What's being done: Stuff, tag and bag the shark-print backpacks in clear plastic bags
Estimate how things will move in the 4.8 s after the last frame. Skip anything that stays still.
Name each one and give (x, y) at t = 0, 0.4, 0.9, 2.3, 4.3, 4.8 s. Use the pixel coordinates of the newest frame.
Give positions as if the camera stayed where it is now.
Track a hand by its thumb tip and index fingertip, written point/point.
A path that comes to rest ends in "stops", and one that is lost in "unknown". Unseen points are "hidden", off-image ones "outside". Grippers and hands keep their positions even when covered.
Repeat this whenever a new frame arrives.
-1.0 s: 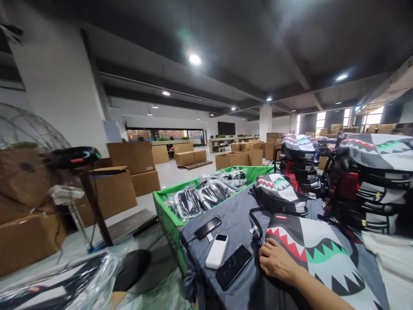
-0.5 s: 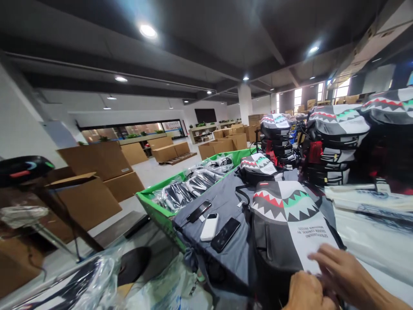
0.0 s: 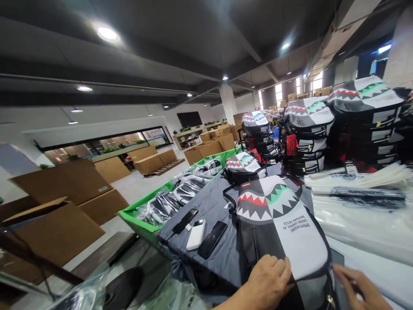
shark-print backpack: (281, 234) (270, 224) (279, 233) (276, 225) (266, 226) (266, 226)
translucent white wrapping sheet: hidden hidden hidden (382, 299) (363, 279) (374, 293)
left hand: (300, 284)/(291, 262) (300, 267)/(290, 245) (309, 278)/(312, 266) (305, 301)/(300, 303) outside outside/(375, 295)
right hand: (332, 263)/(329, 257) (319, 247)/(316, 242) (309, 206)/(310, 211) (284, 292)/(282, 298) unknown

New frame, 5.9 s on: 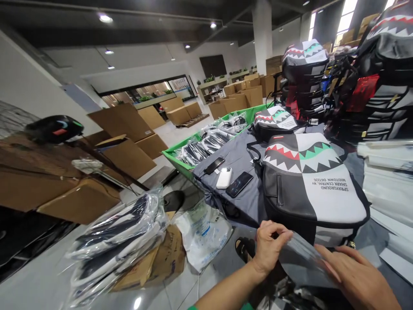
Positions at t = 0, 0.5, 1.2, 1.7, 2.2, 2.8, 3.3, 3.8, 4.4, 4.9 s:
shark-print backpack: (310, 183) (310, 183) (310, 183) (310, 183) (310, 183) (310, 183) (311, 187) (334, 186) (326, 187) (317, 186)
translucent white wrapping sheet: (303, 259) (305, 250) (334, 270) (333, 257) (325, 258) (321, 265) (315, 258) (339, 221) (324, 228) (318, 235)
left hand: (292, 230)/(289, 237) (306, 258)/(310, 252) (303, 259)/(308, 257) (310, 253)/(326, 253) (310, 257)/(312, 253) (306, 268)/(298, 256) (296, 260)/(290, 249) (318, 217)/(306, 205) (294, 213)/(296, 215) (301, 238)/(296, 232)
right hand: (333, 269)/(313, 257) (324, 252)/(303, 243) (378, 280)/(374, 285) (350, 235)/(358, 237) (343, 259)/(337, 254) (347, 267)/(339, 267) (344, 257)/(343, 265) (374, 220)/(371, 219) (345, 236)/(345, 236) (345, 238)/(333, 239)

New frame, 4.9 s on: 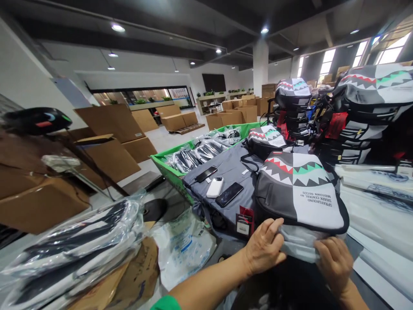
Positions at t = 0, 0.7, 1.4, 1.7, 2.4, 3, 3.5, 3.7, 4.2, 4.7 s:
translucent white wrapping sheet: (299, 242) (296, 249) (300, 258) (301, 255) (296, 253) (291, 252) (306, 253) (308, 252) (305, 251) (312, 254)
left hand: (285, 246)/(280, 240) (280, 248)/(286, 237) (280, 252)/(277, 251) (282, 251)/(282, 252) (273, 240)/(273, 241) (268, 255)/(269, 254) (301, 245)/(299, 251) (300, 243)/(299, 249) (304, 239)/(297, 251) (308, 269)/(316, 265)

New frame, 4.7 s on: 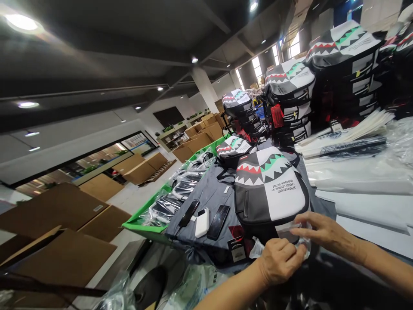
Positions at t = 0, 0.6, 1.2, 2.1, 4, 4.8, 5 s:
translucent white wrapping sheet: (298, 239) (302, 241) (304, 244) (288, 249) (323, 238) (316, 235) (315, 232)
left hand: (302, 254)/(306, 247) (303, 256)/(306, 246) (303, 266)/(311, 264) (269, 247)/(276, 248) (319, 258)/(319, 253) (311, 249)/(313, 251) (311, 245)/(313, 245)
right hand: (305, 229)/(296, 232) (301, 224)/(307, 230) (319, 242)/(308, 243) (297, 243)/(302, 249) (315, 219)/(320, 220) (308, 219)/(316, 228) (306, 210)/(313, 216)

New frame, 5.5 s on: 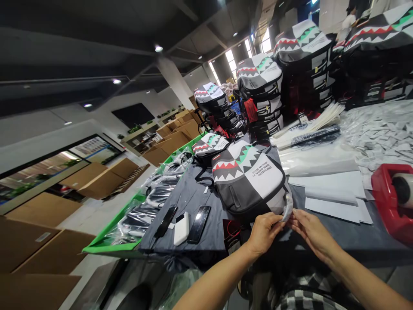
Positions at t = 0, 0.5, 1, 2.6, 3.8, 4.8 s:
translucent white wrapping sheet: (288, 209) (285, 207) (285, 209) (290, 204) (289, 202) (293, 202)
right hand: (291, 207)/(290, 214) (291, 193)/(284, 201) (282, 187)/(281, 194) outside (287, 217)/(286, 223) (298, 220)/(297, 217)

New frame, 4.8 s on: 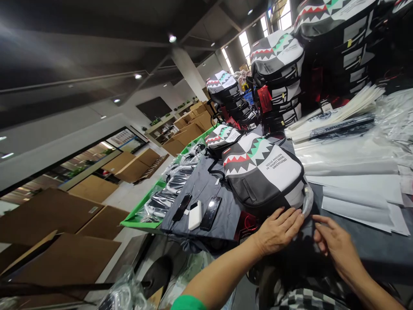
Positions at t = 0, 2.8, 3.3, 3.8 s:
shark-print backpack: (263, 176) (262, 194) (253, 192) (248, 191)
translucent white wrapping sheet: (308, 201) (229, 260) (229, 249) (229, 242)
right hand: (313, 222)/(311, 218) (206, 213)/(204, 205) (333, 174)/(335, 172) (350, 202)/(360, 202)

